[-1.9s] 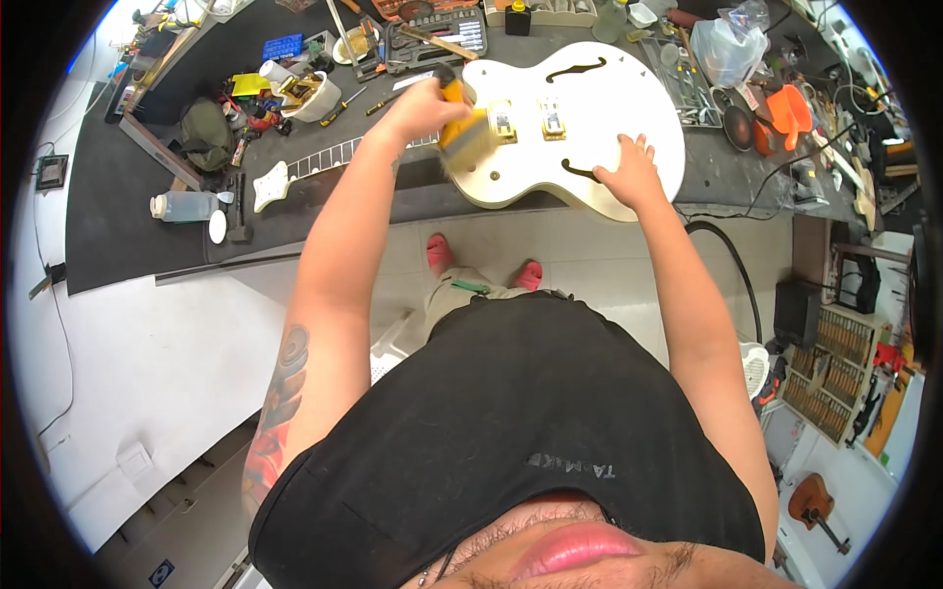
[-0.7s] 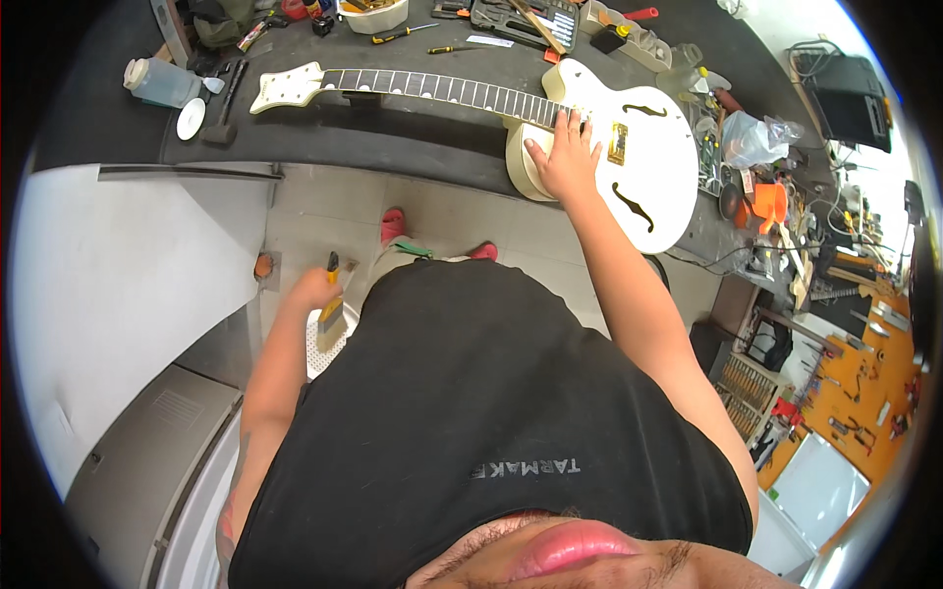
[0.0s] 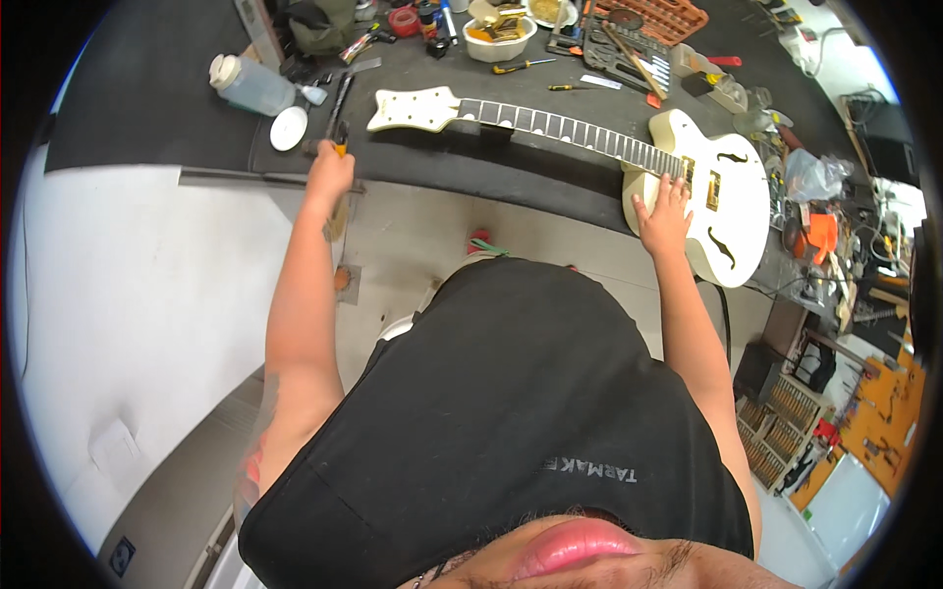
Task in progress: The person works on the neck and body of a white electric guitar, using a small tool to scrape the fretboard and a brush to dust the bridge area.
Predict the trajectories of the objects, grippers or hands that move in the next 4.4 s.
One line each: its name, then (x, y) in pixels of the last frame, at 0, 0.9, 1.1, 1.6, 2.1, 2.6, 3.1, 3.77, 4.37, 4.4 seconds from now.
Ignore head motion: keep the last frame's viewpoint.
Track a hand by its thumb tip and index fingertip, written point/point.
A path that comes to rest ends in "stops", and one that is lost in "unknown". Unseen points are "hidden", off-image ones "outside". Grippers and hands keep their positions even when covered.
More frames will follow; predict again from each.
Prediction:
yellow-handled paintbrush: (340, 203) (336, 130) stops
thin metal file with black and yellow handle: (569, 87) (578, 87) (565, 84) (600, 185) (648, 188) (647, 193) (645, 206) (651, 193) (652, 189) (653, 184)
left hand: (346, 155)/(334, 148) (565, 84)/(564, 81) (548, 82)/(547, 82) (601, 189)/(591, 176) (648, 215)/(646, 196) (645, 217)/(642, 198) (640, 217)/(634, 202) (642, 221)/(645, 203) (644, 216)/(646, 201) (643, 209)/(645, 194)
right hand: (634, 196)/(668, 172) (631, 282)/(640, 284) (666, 270)/(671, 270) (688, 193)/(691, 187) (680, 171)/(686, 155) (665, 151)/(667, 136) stops

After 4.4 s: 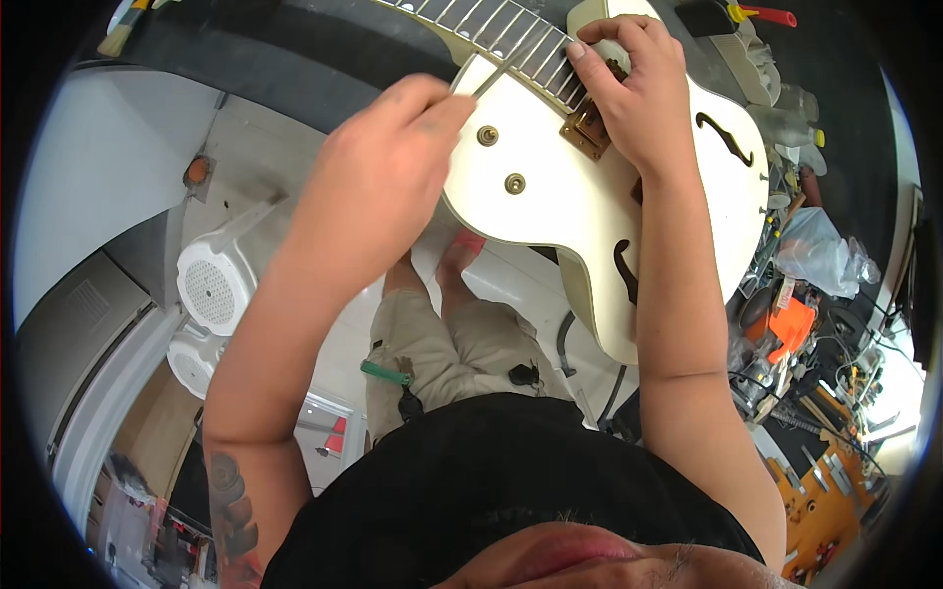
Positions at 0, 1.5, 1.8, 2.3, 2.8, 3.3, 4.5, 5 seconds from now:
thin metal file with black and yellow handle: (485, 87) (475, 116) (495, 65) (478, 102) (470, 119) (494, 87) (450, 66) (535, 26)
left hand: (449, 145)/(467, 111) (434, 173)/(455, 135) (462, 121)/(487, 83) (447, 167)/(460, 128) (441, 190)/(460, 145) (469, 144)/(485, 111) (406, 90)/(428, 66) outside
right hand: (575, 51)/(587, 37) (568, 55)/(581, 39) (567, 55)/(582, 40) (569, 53)/(582, 37) (575, 59)/(591, 48) (576, 60)/(593, 47) (584, 55)/(594, 42) (668, 40)/(632, 42)

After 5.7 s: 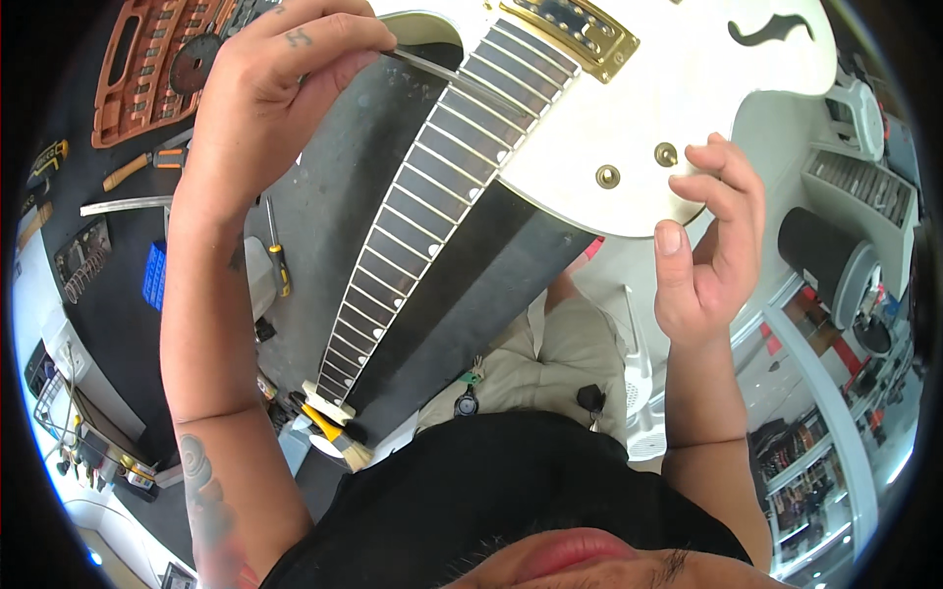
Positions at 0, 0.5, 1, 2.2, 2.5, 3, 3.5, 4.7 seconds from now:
thin metal file with black and yellow handle: (435, 69) (457, 69) (481, 76) (442, 67) (432, 67) (501, 90) (495, 91) (467, 73)
left hand: (361, 61)/(384, 42) (392, 65)/(407, 47) (388, 51)/(416, 38) (368, 50)/(399, 32) (367, 52)/(394, 33) (405, 62)/(437, 46) (399, 67)/(436, 48) (384, 62)/(407, 47)
right hand: (652, 220)/(672, 181) (625, 208)/(654, 168) (617, 207)/(649, 160) (565, 223)/(628, 129) (564, 222)/(627, 127) (569, 222)/(631, 128) (564, 219)/(630, 128) (571, 217)/(631, 127)

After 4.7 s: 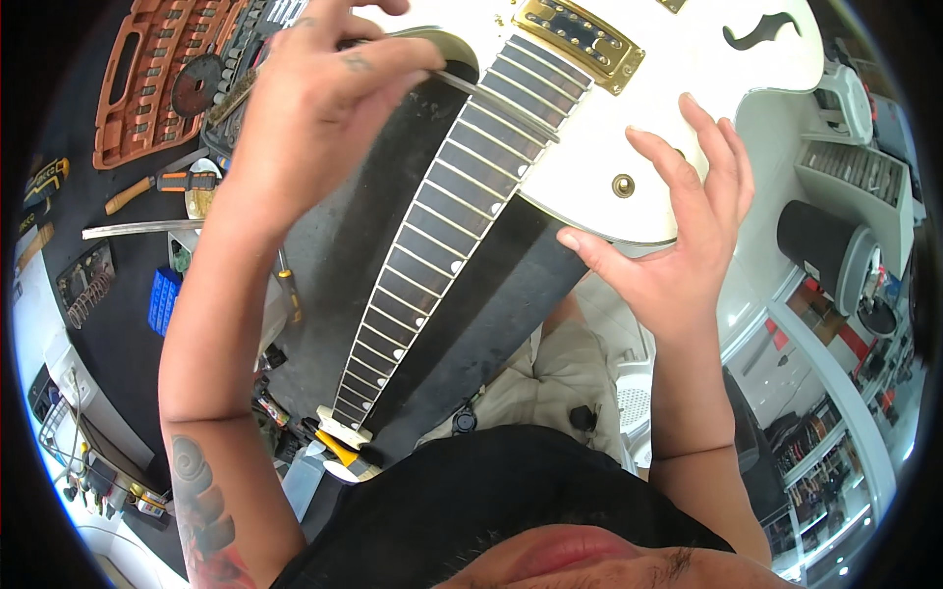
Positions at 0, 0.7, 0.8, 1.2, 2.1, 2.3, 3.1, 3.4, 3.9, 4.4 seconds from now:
thin metal file with black and yellow handle: (470, 88) (407, 66) (438, 75) (387, 73) (445, 89) (483, 105) (478, 98) (466, 93) (500, 110) (508, 115)
left hand: (386, 81)/(409, 64) (350, 66)/(368, 48) (356, 69)/(375, 51) (336, 70)/(361, 49) (375, 78)/(394, 61) (400, 82)/(420, 67) (388, 74)/(417, 64) (375, 66)/(409, 60) (387, 68)/(432, 64) (396, 62)/(453, 60)

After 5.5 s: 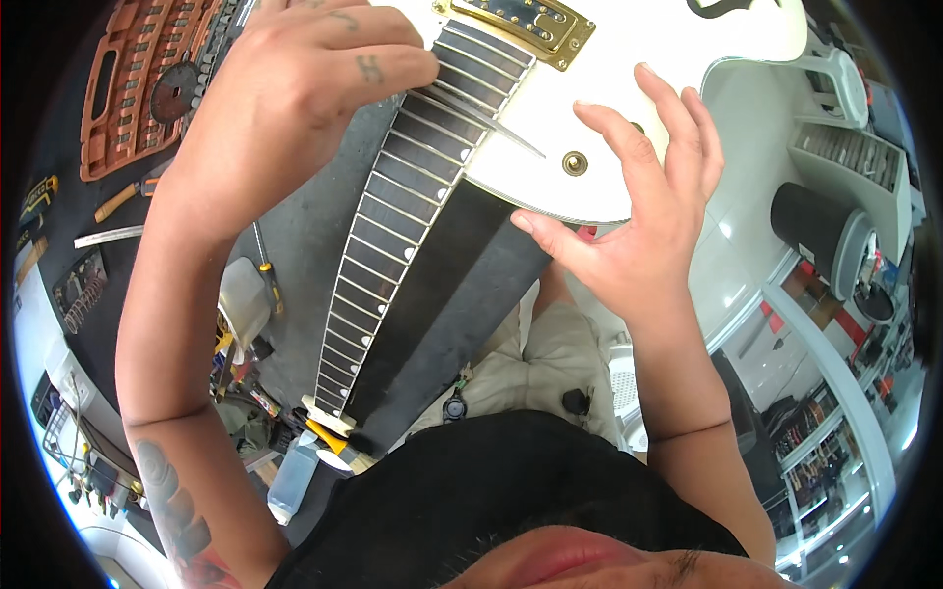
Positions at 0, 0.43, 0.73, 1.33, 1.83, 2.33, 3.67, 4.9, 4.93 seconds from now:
thin metal file with black and yellow handle: (463, 102) (188, 88) (475, 262) (547, 230) (527, 136) (484, 116) (563, 105) (547, 98) (544, 96)
left hand: (338, 72)/(387, 56) (156, 57)/(141, 24) (525, 289)/(508, 254) (468, 194)/(461, 174) (405, 147)/(376, 118) (410, 148)/(377, 123) (427, 163)/(386, 121) (430, 173)/(386, 129) (428, 172)/(384, 128)
right hand: (532, 213)/(581, 115) (573, 196)/(617, 110) (542, 330)/(538, 285) (590, 281)/(584, 252) (578, 196)/(551, 156) (549, 175)/(512, 138) (617, 160)/(583, 119) (576, 131)/(546, 94) (581, 134)/(554, 96)

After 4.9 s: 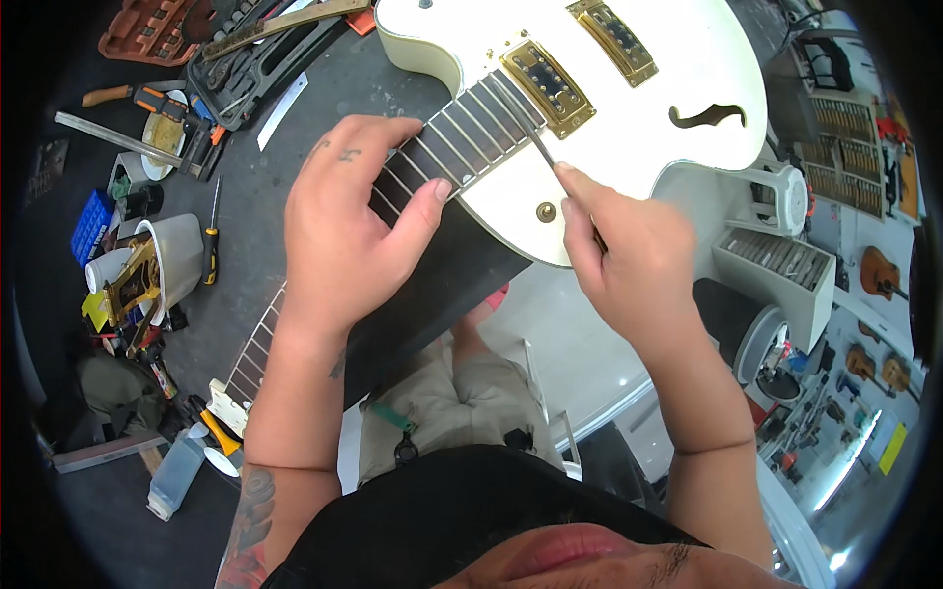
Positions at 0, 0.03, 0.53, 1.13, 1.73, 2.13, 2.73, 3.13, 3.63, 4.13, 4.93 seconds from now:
thin metal file with black and yellow handle: (547, 156) (546, 154) (513, 102) (553, 157) (560, 176) (563, 182) (545, 162) (540, 147) (558, 174) (433, 220) hidden
left hand: (434, 183)/(413, 132) (433, 182)/(411, 131) (436, 179)/(417, 125) (430, 180)/(412, 128) (431, 180)/(413, 129) (429, 180)/(412, 124) (430, 180)/(411, 130) (430, 179)/(410, 128) (434, 183)/(414, 129) (440, 245)/(446, 193) (280, 113)/(269, 117)
right hand: (558, 188)/(549, 153) (562, 192)/(555, 156) (555, 169)/(543, 132) (580, 208)/(572, 174) (579, 216)/(570, 184) (586, 228)/(579, 195) (573, 220)/(565, 182) (565, 196)/(557, 162) (581, 216)/(574, 183) (470, 295)/(464, 241) (462, 380)/(458, 357)

